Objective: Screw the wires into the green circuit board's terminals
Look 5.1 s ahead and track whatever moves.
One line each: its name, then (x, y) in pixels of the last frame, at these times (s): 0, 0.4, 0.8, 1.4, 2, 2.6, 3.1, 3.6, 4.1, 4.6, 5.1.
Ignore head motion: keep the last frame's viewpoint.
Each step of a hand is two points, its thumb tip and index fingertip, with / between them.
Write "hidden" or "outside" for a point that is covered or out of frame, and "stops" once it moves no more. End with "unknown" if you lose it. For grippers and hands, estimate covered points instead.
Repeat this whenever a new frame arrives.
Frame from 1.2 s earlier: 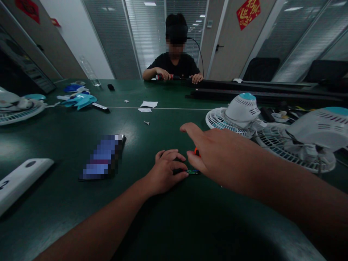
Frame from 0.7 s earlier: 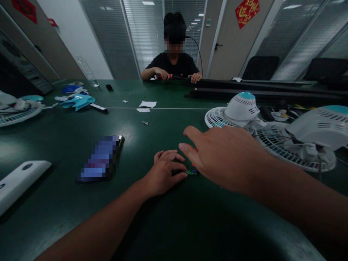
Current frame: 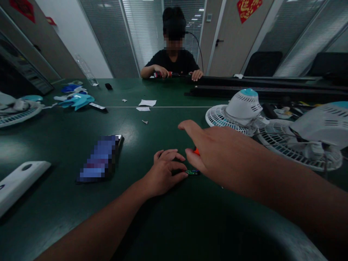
orange and black screwdriver: (196, 153) (196, 152) (196, 163) (197, 150) (198, 162) (199, 156) (200, 151) (201, 151) (198, 161) (200, 152) (197, 164)
left hand: (186, 175)/(188, 173) (185, 175)/(188, 173) (186, 175)/(188, 173) (185, 175)/(188, 173) (185, 175)/(188, 172) (185, 176)/(190, 172) (184, 175)/(188, 172) (186, 177)/(190, 170) (188, 175)/(193, 171) stops
right hand: (190, 150)/(182, 131) (189, 151)/(181, 131) (187, 145)/(192, 142) (191, 150)/(184, 132) (183, 144)/(192, 137) (192, 149)/(186, 131) (192, 151)/(186, 128) (183, 146)/(191, 135) (192, 143)/(191, 130) (191, 149)/(185, 130) (184, 144)/(191, 140)

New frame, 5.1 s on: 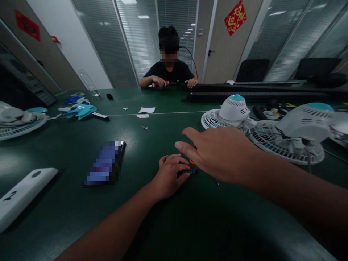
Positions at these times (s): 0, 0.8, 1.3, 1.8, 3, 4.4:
orange and black screwdriver: (192, 161) (193, 151) (192, 162) (193, 150) (193, 161) (194, 151)
right hand: (180, 144)/(187, 141) (187, 149)/(181, 133) (183, 145)/(188, 144) (187, 149)/(183, 137) stops

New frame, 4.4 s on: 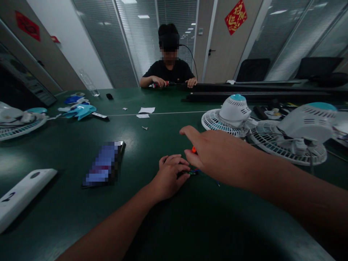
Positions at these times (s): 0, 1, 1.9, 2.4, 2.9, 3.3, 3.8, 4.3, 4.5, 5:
orange and black screwdriver: (194, 152) (198, 151) (221, 158) (226, 178) (217, 175) (205, 154) (205, 150) (204, 146) (204, 144) (216, 148)
green circuit board with red and blue wires: (191, 173) (191, 173) (189, 172) (188, 172) (184, 168) (178, 147) (174, 130) stops
left hand: (187, 175)/(192, 172) (187, 176)/(192, 171) (187, 176)/(191, 172) (186, 174)/(191, 171) (184, 171)/(191, 169) (178, 151)/(179, 148) (172, 135)/(174, 129) (172, 135)/(173, 130) stops
right hand: (189, 150)/(184, 137) (189, 152)/(195, 151) (221, 141)/(226, 150) (194, 165)/(191, 166) (188, 167)/(188, 172) (181, 151)/(182, 150) unknown

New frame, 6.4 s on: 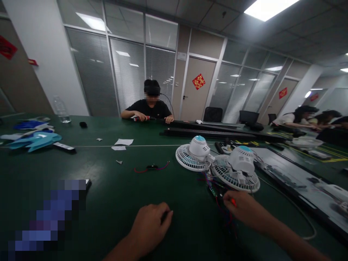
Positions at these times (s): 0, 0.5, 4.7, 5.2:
left hand: (170, 211)/(170, 217) (170, 213)/(170, 217) (144, 188)/(146, 211) (145, 189)/(147, 204)
right hand: (226, 201)/(223, 206) (215, 193)/(218, 201) unknown

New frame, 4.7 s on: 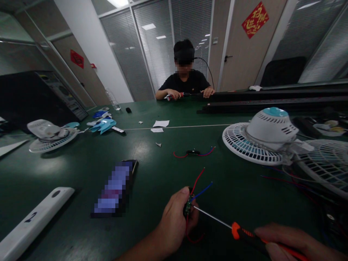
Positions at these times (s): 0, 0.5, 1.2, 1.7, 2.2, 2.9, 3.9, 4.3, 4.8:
orange and black screwdriver: hidden hidden (274, 210) (268, 214) (250, 221) (245, 214) (216, 199) (215, 194) (216, 197)
green circuit board with red and blue wires: (189, 207) (193, 203) (202, 208) (212, 212) stops
left hand: (188, 184)/(193, 211) (190, 188)/(194, 201) (206, 216)/(203, 207) (210, 219)/(212, 208) (208, 217)/(211, 213) (208, 216)/(210, 212) (207, 216)/(211, 214) (207, 216)/(211, 216) (206, 215)/(210, 217)

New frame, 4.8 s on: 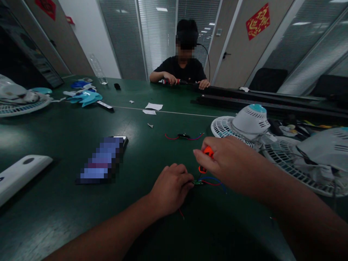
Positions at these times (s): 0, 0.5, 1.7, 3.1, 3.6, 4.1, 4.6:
right hand: (198, 153)/(202, 159) (201, 153)/(207, 161) (195, 156)/(213, 163) (200, 160)/(201, 160) (199, 157)/(207, 160) (200, 152)/(203, 160) (197, 154)/(200, 160)

